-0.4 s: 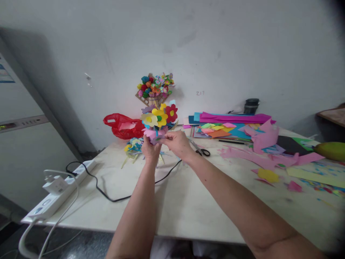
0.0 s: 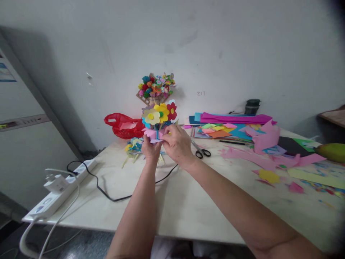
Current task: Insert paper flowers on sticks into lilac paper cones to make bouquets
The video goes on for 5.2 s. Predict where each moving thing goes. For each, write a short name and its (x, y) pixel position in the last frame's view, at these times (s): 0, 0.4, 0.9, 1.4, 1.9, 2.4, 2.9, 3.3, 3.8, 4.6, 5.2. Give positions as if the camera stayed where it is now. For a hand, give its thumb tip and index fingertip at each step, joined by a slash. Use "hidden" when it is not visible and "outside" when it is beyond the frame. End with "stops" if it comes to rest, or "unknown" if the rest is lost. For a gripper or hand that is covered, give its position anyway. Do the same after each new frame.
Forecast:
left hand: (158, 140)/(150, 135) (160, 140)/(152, 136) (161, 140)/(153, 136) (161, 139)/(153, 137) (160, 140)/(153, 137) (162, 140)/(154, 139) (160, 139)/(152, 135) (156, 135)/(147, 131) (150, 135)/(153, 134) (163, 140)/(159, 133) (164, 140)/(159, 132)
right hand: (162, 138)/(162, 139) (160, 139)/(162, 136) (160, 139)/(160, 132) (158, 138)/(161, 135) (159, 139)/(159, 137) (161, 138)/(161, 138) (159, 141)/(161, 132) (173, 134)/(175, 126) (166, 139)/(167, 133) (164, 133)/(162, 130) (169, 125)/(167, 125)

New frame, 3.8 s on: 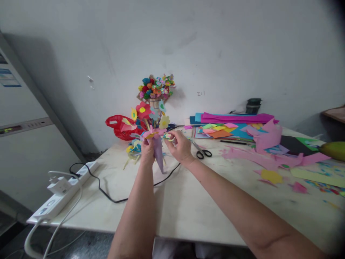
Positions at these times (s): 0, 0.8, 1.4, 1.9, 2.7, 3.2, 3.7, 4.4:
paper flower bouquet in lilac cone: (151, 129) (158, 130) (158, 129) (158, 129) (155, 129) (152, 129) (143, 131) (153, 127)
left hand: (150, 136)/(153, 135) (164, 141)/(159, 135) (164, 141)/(160, 133) (165, 140)/(159, 133) (163, 143)/(158, 133) (155, 138)/(152, 136) (142, 141)/(154, 137) (158, 139)/(159, 134)
right hand: (166, 140)/(167, 134) (164, 134)/(162, 132) (169, 126)/(167, 127) (167, 127)/(166, 122) (166, 130)/(165, 129) (173, 138)/(175, 126) (156, 161)/(157, 154) (161, 154)/(163, 148)

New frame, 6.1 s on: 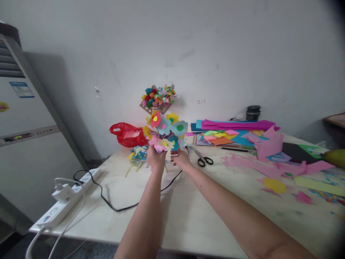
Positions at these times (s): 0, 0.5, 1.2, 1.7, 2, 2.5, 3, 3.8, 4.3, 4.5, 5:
left hand: (166, 149)/(157, 146) (166, 143)/(153, 144) (174, 150)/(172, 146) unknown
right hand: (171, 158)/(170, 153) (165, 167)/(162, 163) (173, 166)/(168, 162) (168, 165)/(167, 159) (172, 165)/(167, 162) (178, 140)/(177, 142) (179, 133)/(178, 127) (179, 132)/(181, 136) (171, 134)/(178, 141) (172, 137)/(175, 141) (167, 137)/(175, 147)

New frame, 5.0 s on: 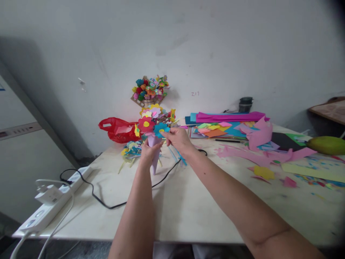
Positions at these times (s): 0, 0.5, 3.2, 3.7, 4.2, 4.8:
right hand: (159, 130)/(168, 141) (156, 139)/(164, 148) (167, 135)/(165, 136) (165, 139)/(162, 135) (163, 142)/(162, 135) (168, 138)/(165, 133)

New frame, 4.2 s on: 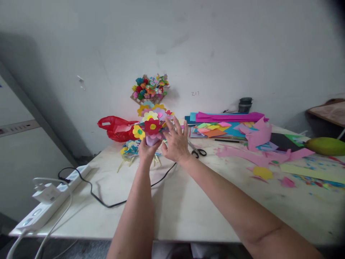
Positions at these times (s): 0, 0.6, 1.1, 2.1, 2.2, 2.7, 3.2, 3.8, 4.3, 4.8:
right hand: (162, 142)/(162, 134) (168, 137)/(165, 132) (165, 136)/(166, 134) (169, 136)/(165, 139) (169, 135)/(165, 139) (166, 137)/(164, 141) (178, 121)/(175, 121) (173, 129)/(171, 120) (160, 134)/(161, 133) (160, 133)/(163, 137)

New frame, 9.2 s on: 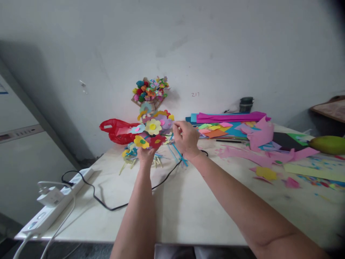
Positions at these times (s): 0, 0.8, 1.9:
paper flower bouquet in lilac cone: (151, 130) (159, 131) (163, 134)
left hand: (160, 144)/(153, 140) (162, 146)/(159, 142) (165, 150)/(160, 143)
right hand: (175, 125)/(172, 127) (176, 127)/(172, 119) (170, 128)/(176, 130)

